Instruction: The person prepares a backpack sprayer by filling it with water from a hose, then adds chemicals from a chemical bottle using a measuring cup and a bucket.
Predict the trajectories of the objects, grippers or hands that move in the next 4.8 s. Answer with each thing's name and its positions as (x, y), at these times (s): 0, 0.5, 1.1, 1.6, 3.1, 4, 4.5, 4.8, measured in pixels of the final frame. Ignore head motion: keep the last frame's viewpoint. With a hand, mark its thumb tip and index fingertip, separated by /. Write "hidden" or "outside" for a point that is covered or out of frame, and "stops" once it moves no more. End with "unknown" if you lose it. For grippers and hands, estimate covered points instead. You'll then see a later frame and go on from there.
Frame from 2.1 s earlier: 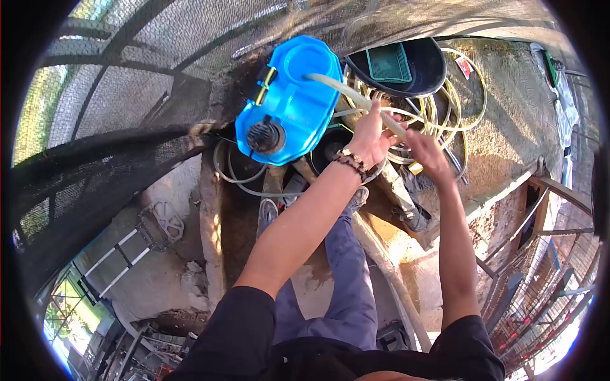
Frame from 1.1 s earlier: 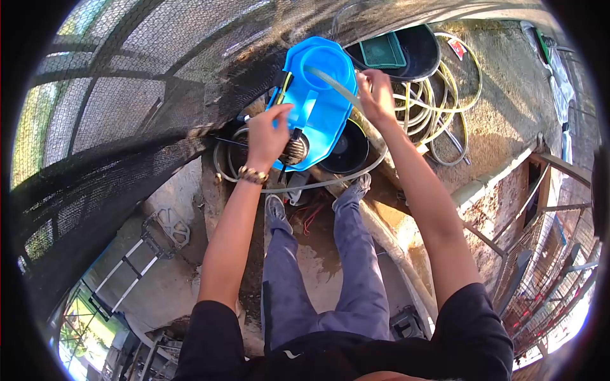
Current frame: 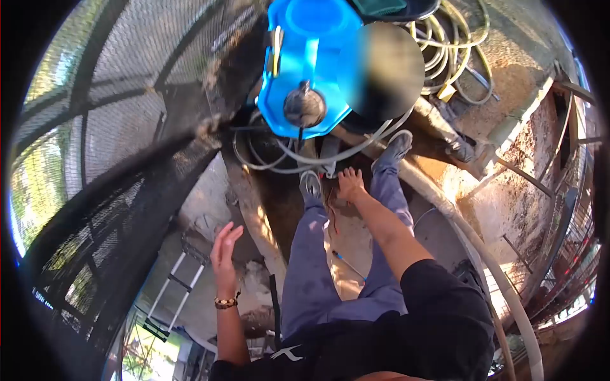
pale yellow water hose: (329, 160) (329, 160) (450, 135) (467, 2) (369, 69) (401, 6) (355, 41) (359, 56)
left hand: (231, 238)/(232, 225) (278, 273)/(281, 272) (287, 140)/(265, 116) (325, 108)/(301, 87) (325, 107)/(299, 88) (328, 110)/(304, 91) (328, 108)/(301, 87) (325, 109)/(299, 87)
right hand: (339, 194)/(341, 173) (333, 162)/(335, 157) (495, 165)/(492, 147) outside (368, 81)/(388, 59) (324, 5)/outside (357, 57)/(363, 39) (350, 75)/(365, 51)

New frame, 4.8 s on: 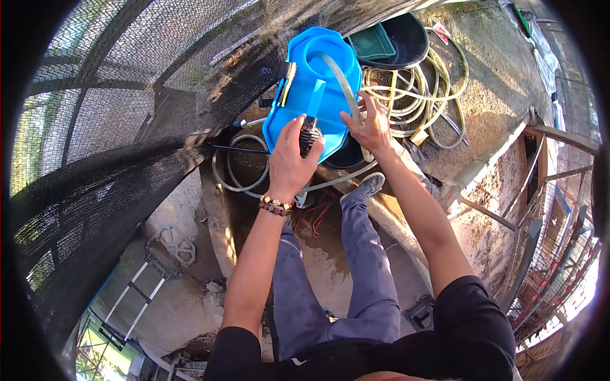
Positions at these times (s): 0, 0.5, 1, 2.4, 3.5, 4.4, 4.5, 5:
pale yellow water hose: (350, 97) (352, 114) (352, 114) (378, 90) (333, 133) (330, 138) (339, 124) (336, 118)
left hand: (321, 140)/(301, 117) (261, 227)/(250, 214) (279, 239)/(273, 219) (342, 76)/(333, 69) (306, 87)/(308, 100) (310, 98)/(310, 88) (313, 98)/(311, 84) (316, 94)/(305, 72)
right hand: (342, 114)/(358, 94) (389, 225)/(405, 214) (336, 216)/(366, 199) (348, 70)/(357, 81) (364, 158)/(364, 158) (355, 159)/(360, 165) (363, 145)/(368, 153) (353, 136)/(365, 142)

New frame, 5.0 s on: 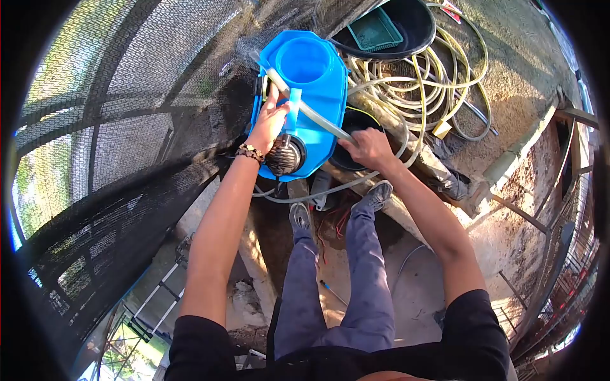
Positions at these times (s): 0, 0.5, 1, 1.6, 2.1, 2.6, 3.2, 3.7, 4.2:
pale yellow water hose: (325, 124) (322, 121) (321, 120) (331, 130) (283, 77) (307, 81) (278, 59) (314, 108) (347, 87)
left hand: (290, 105)/(279, 82) (289, 84)/(279, 88) (283, 84)/(279, 82) (261, 113)/(239, 97) (272, 117)/(261, 100) (262, 111)/(251, 95) (264, 112)/(255, 100) stops
right hand: (341, 143)/(359, 147) (337, 143)/(354, 142) (264, 74)/(271, 73) (248, 86)/(261, 82) (234, 85)/(247, 92) (266, 21)/(276, 19) (228, 67)/(240, 66) (256, 30)/(256, 55) (316, 48)/(316, 53)

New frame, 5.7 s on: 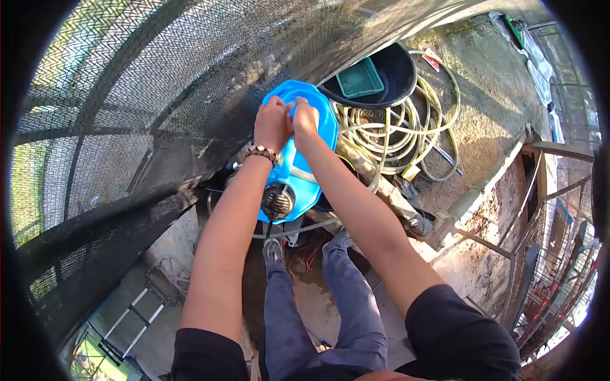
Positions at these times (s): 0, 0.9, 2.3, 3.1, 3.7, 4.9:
white plastic chemical bottle: hidden (293, 226) (293, 226) (304, 247) (362, 364) outside
red bottle cap: hidden hidden (305, 264) (302, 270) outside hidden
left hand: (288, 115)/(288, 109) (229, 320)/(233, 318) (264, 336)/(250, 320) (277, 354)/(256, 339) outside outside
right hand: (297, 103)/(293, 107) (348, 328)/(338, 331) (316, 297)/(315, 291) (305, 260)/(309, 259) outside outside

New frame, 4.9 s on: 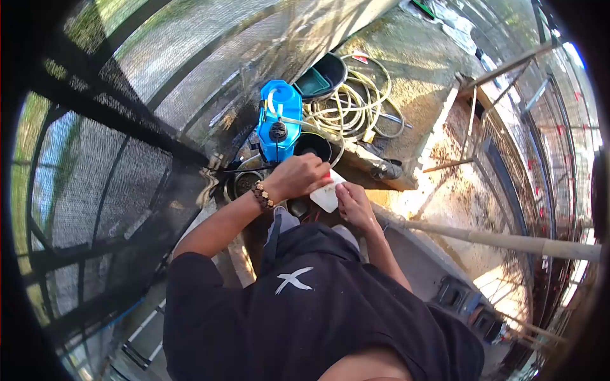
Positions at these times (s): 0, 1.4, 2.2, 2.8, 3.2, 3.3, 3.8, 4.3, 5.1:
white plastic chemical bottle: (328, 193) (328, 135) (342, 98) (358, 72) (364, 63) (365, 61) (367, 51) (370, 45) (374, 44)
red bottle cap: (327, 174) (334, 84) (317, 90) (325, 80) (331, 78) (332, 75) (334, 70) (336, 69) (345, 68)
left hand: (327, 182)/(324, 173) (337, 102)/(327, 90) (319, 125)/(312, 100) (325, 116)/(318, 88) (329, 112)/(322, 84) (329, 110)/(322, 82) (332, 102)/(323, 74) (334, 99)/(326, 71) (340, 96)/(331, 68)
right hand: (337, 185)/(339, 199) (347, 112)/(350, 129) (340, 112)/(340, 125) (346, 107)/(348, 108) (349, 102)/(355, 100) (350, 100)/(357, 98) (351, 93)/(360, 89) (353, 89)/(363, 87) (360, 87)/(369, 83)

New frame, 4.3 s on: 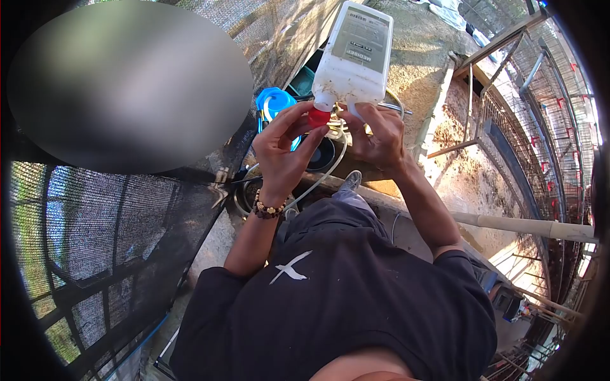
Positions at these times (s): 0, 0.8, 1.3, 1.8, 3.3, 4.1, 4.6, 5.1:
white plastic chemical bottle: (356, 55) (362, 55) (357, 55) (359, 120) (427, 173) (398, 154) (353, 83) (341, 43)
red bottle cap: (319, 116) (325, 114) (324, 110) (282, 104) (271, 77) (279, 90) (332, 106) (317, 88)
left hand: (324, 131)/(313, 102) (330, 128)/(317, 99) (329, 125)/(317, 96) (289, 111)/(277, 95) (273, 80)/(272, 74) (283, 90)/(277, 87) (335, 116)/(328, 97) (324, 99)/(310, 76)
right hand: (342, 116)/(352, 113) (349, 114)/(357, 109) (348, 108)/(356, 104) (365, 128)/(359, 134) (437, 180)/(430, 184) (412, 157)/(403, 161) (356, 108)/(357, 116) (341, 88)/(342, 87)

